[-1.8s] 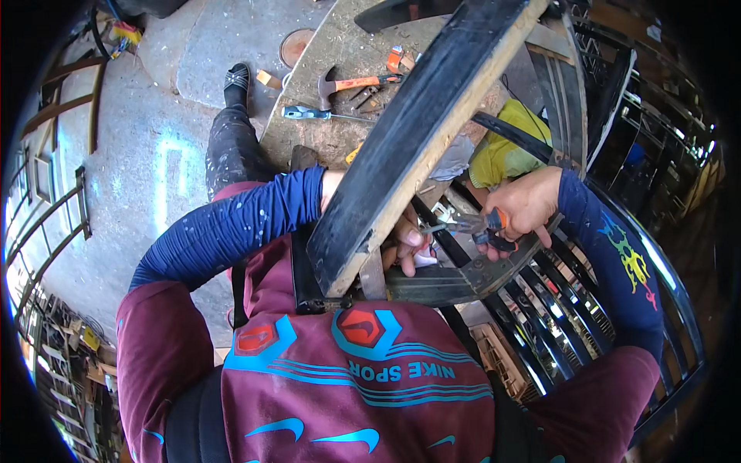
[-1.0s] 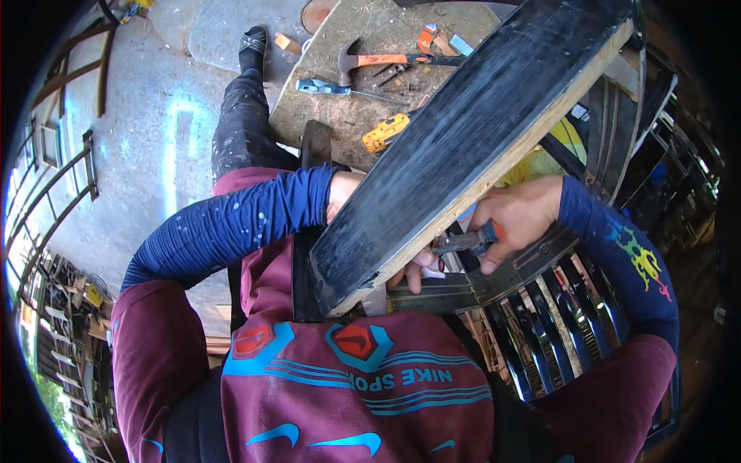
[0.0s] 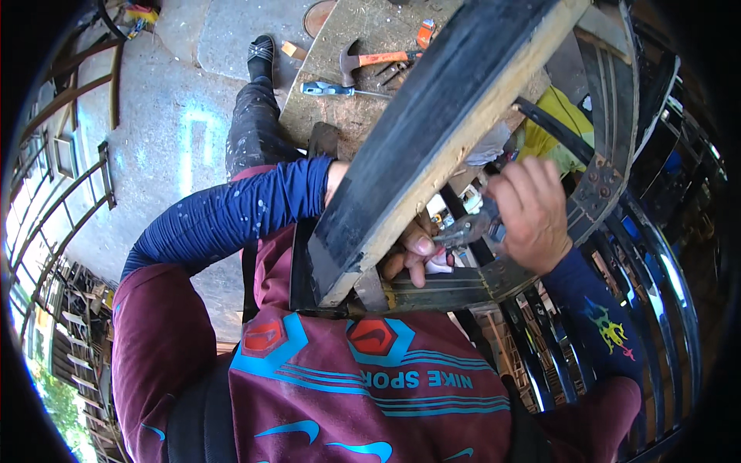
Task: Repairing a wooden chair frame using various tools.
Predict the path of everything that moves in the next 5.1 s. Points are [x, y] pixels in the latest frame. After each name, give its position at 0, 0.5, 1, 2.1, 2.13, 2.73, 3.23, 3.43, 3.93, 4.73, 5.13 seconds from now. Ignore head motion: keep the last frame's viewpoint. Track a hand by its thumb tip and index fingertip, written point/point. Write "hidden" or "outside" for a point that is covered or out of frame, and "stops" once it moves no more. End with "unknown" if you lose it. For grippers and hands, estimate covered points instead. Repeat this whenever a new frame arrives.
orange-handled pliers: [475, 226] [464, 131] [443, 99] hidden hidden hidden [419, 80] stops
left hand: [430, 250]/[418, 269] [408, 238]/[393, 271] [391, 237]/[375, 257] [325, 102]/[325, 97] [309, 94]/[308, 90] [406, 142]/[411, 131] [345, 143]/[353, 132] [382, 205]/[367, 153] [399, 224]/[364, 171] [314, 95]/[312, 94] [389, 101]/[398, 91]
right hand: [495, 206]/[496, 189] [479, 138]/[483, 120] [438, 126]/[441, 117] [401, 112]/[396, 97] [401, 107]/[397, 91] [408, 119]/[401, 105] [402, 214]/[407, 229] [407, 221]/[409, 233] [389, 219]/[395, 218] [493, 203]/[493, 191] [481, 326]/[484, 320]

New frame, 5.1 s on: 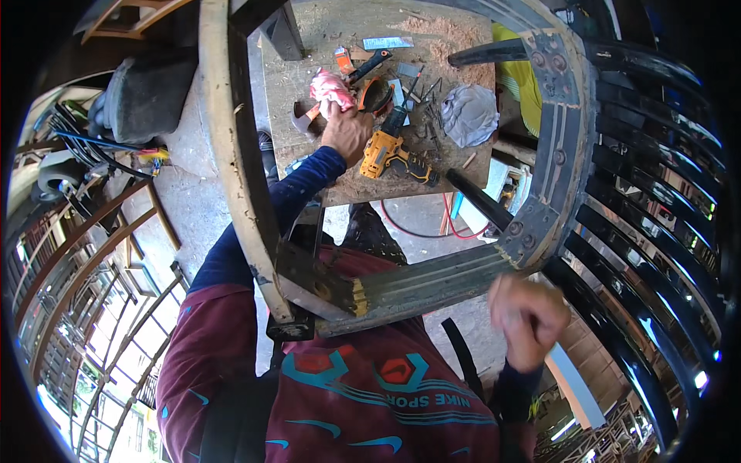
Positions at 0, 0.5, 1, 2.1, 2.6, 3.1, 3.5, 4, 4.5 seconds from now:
left hand: [357, 133]/[360, 119] [320, 110]/[318, 99] [309, 114]/[300, 110] [335, 106]/[330, 103] [376, 112]/[367, 113] [358, 116]/[346, 115] [243, 129]/[273, 123] [237, 235]/[274, 198] [250, 227]/[277, 221]
right hand: [496, 309]/[491, 300] [394, 213]/[396, 213] [320, 115]/[333, 111] [428, 141]/[433, 142] [425, 137]/[428, 140] [390, 117]/[391, 121] [428, 133]/[432, 135] [427, 136]/[437, 127] [337, 207]/[323, 208]

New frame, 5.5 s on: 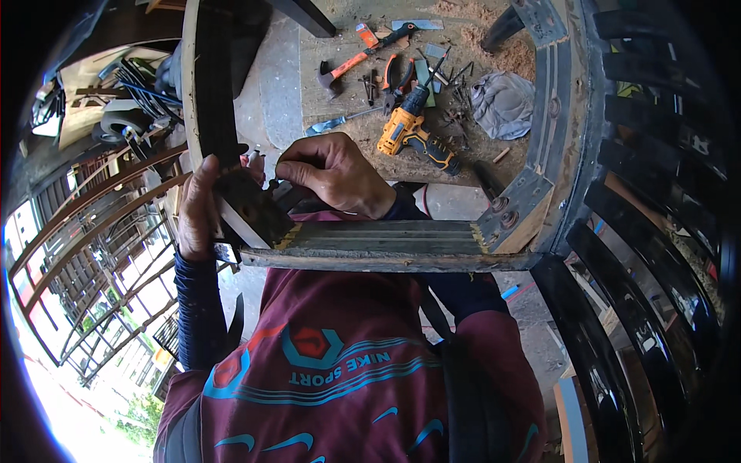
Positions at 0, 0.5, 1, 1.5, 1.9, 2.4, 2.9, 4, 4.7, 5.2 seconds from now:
small dark bolt: [276, 183] [265, 186] [270, 192] [249, 171] [271, 189] [278, 193] [278, 193] [278, 194] [309, 163] [288, 189]
left hand: [206, 156]/[241, 151] [202, 159]/[236, 159] [207, 156]/[243, 160] [208, 160]/[242, 164] [222, 162]/[253, 171] [246, 210]/[248, 182] [249, 215]/[248, 180] [206, 173]/[248, 173] [294, 257]/[232, 180] [288, 256]/[254, 200]
right hand: [278, 175]/[273, 176] [271, 179]/[279, 181] [274, 179]/[275, 178] [281, 178]/[257, 167] [300, 184]/[286, 171] [320, 162]/[308, 159] [299, 172]/[299, 167] [283, 185]/[286, 180] [335, 154]/[335, 142] [307, 159]/[299, 162]

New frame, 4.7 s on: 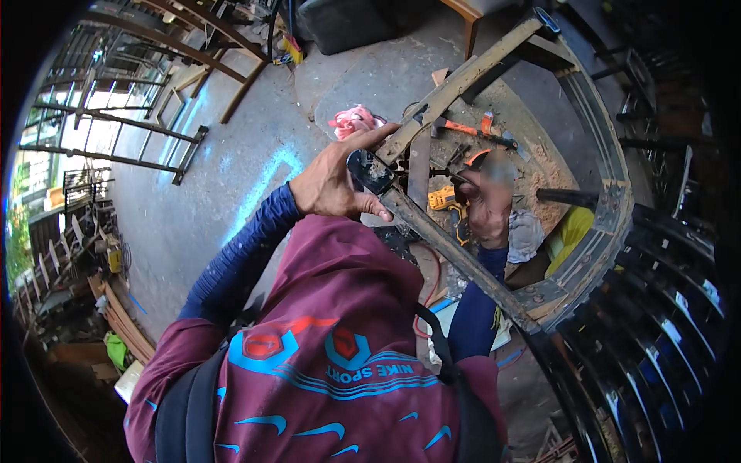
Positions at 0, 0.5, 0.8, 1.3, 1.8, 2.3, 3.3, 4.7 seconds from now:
left hand: [386, 224]/[394, 123] [337, 215]/[343, 146] [313, 206]/[334, 150] [325, 144]/[337, 126] [434, 168]/[434, 161] [419, 127]/[423, 118] [279, 243]/[279, 232] [257, 227]/[259, 219]
right hand: [460, 184]/[459, 176] [462, 173]/[450, 168] [450, 180]/[451, 157] [457, 170]/[450, 185] [487, 204]/[468, 211] [418, 251]/[432, 250] [360, 280]/[360, 288] [453, 226]/[467, 224]

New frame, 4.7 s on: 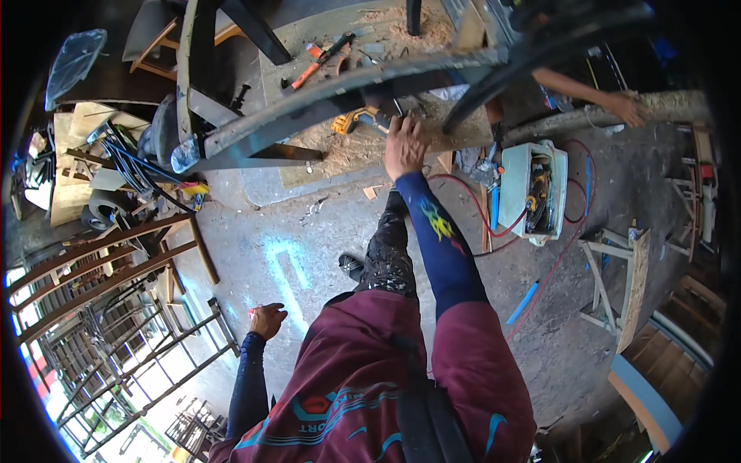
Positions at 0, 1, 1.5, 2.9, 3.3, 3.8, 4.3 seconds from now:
silver hex key: [381, 127] [416, 90] hidden hidden hidden [391, 101] [319, 77]
yellow cordless drill: [351, 120] [351, 120] [351, 120] [356, 113] [359, 112] [351, 63] [351, 63]
left hand: [286, 313]/[284, 307] [263, 196]/[257, 185] [277, 119]/[278, 115] [312, 86]/[306, 88] [341, 122]/[338, 121] [346, 114]/[342, 114] [178, 95]/[205, 96]
right hand: [398, 134]/[404, 121] [411, 96]/[411, 102] [430, 86]/[445, 83] [365, 125]/[387, 137] [369, 138]/[391, 147] [394, 97]/[385, 100] [290, 90]/[287, 94]

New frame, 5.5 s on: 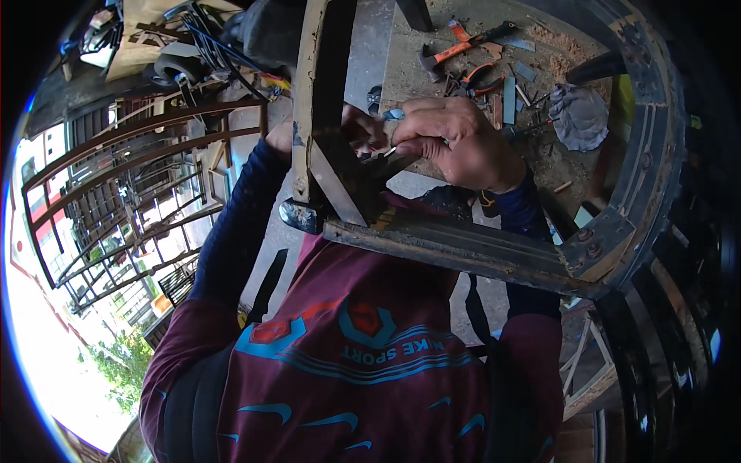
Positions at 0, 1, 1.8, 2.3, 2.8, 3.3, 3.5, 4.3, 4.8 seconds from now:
orange-handled pliers: [475, 82] [475, 82] [475, 82] [475, 82] [475, 82] [476, 90] [502, 97] [565, 103] [528, 152]
silver hex key: [391, 152] [407, 141] [410, 137] [410, 137] [416, 136] [428, 142] [423, 139] [447, 174] [452, 179]
left hand: [337, 124]/[348, 123] [373, 159]/[375, 181] [393, 150]/[375, 167] [389, 158]/[377, 172] [379, 156]/[372, 173] [393, 164]/[390, 183] [386, 163]/[386, 181] [414, 193]/[413, 206] [419, 196]/[417, 211]
right hand: [402, 148]/[405, 142] [427, 142]/[411, 135] [408, 106]/[411, 146] [405, 123]/[422, 144] [443, 124]/[435, 93] [486, 104]/[489, 84] [493, 121]/[513, 109] [638, 168]/[569, 54] [585, 161]/[547, 139]

